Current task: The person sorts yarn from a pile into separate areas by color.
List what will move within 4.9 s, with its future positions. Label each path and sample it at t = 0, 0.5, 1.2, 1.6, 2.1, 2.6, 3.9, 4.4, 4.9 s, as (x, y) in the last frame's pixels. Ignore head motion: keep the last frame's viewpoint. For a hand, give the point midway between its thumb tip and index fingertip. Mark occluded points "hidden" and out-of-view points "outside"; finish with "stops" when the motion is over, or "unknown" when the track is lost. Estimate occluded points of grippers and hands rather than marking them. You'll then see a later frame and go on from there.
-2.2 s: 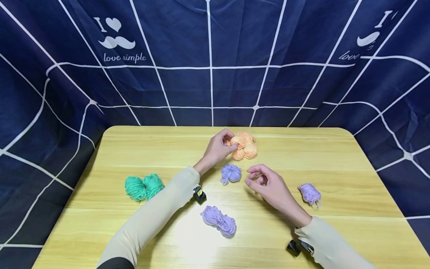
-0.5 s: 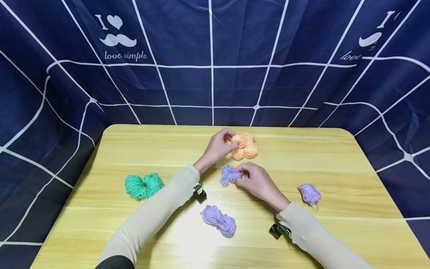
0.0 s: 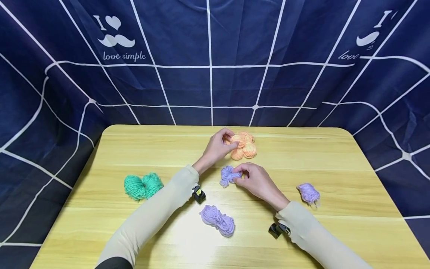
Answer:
left hand: (242, 140) (242, 141) (239, 141) (236, 142) (235, 146) (234, 149) (225, 169) (222, 176) (222, 184)

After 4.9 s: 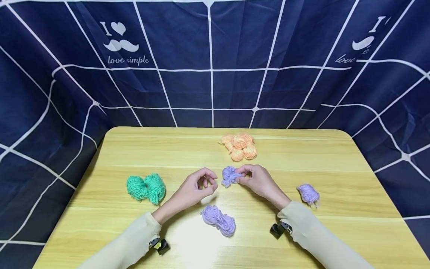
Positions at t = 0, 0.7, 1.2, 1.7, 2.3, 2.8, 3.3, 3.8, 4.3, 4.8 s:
small lavender yarn bundle: (230, 176) (230, 175) (230, 176) (231, 176) (231, 175) (231, 177) (233, 179) (235, 177) (242, 175) (248, 174)
left hand: (222, 185) (220, 197) (220, 212) (219, 216) stops
right hand: (242, 178) (242, 178) (243, 179) (243, 179) (243, 179) (244, 180) (245, 182) (248, 180) (256, 179) (262, 177)

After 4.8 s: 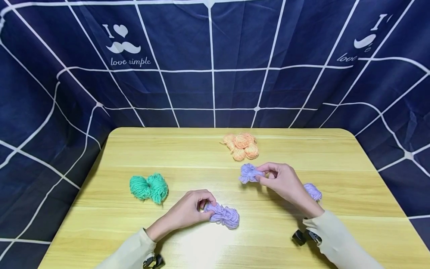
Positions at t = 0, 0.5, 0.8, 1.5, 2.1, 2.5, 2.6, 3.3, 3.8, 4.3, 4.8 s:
small lavender yarn bundle: (250, 173) (262, 174) (268, 176) (284, 182) (298, 192) (307, 194) (309, 195) (315, 200) stops
right hand: (264, 176) (275, 177) (281, 178) (300, 185) (315, 195) (324, 200) (326, 201) (332, 208) stops

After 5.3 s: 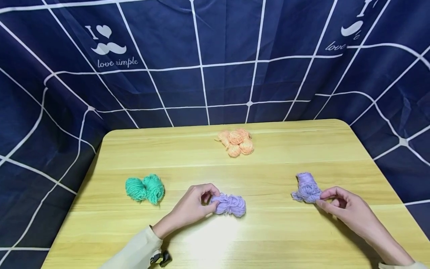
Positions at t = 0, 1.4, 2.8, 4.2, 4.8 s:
long lavender yarn skein: (228, 205) (261, 183) (299, 180) stops
left hand: (225, 204) (254, 183) (293, 181) (294, 184) (287, 184)

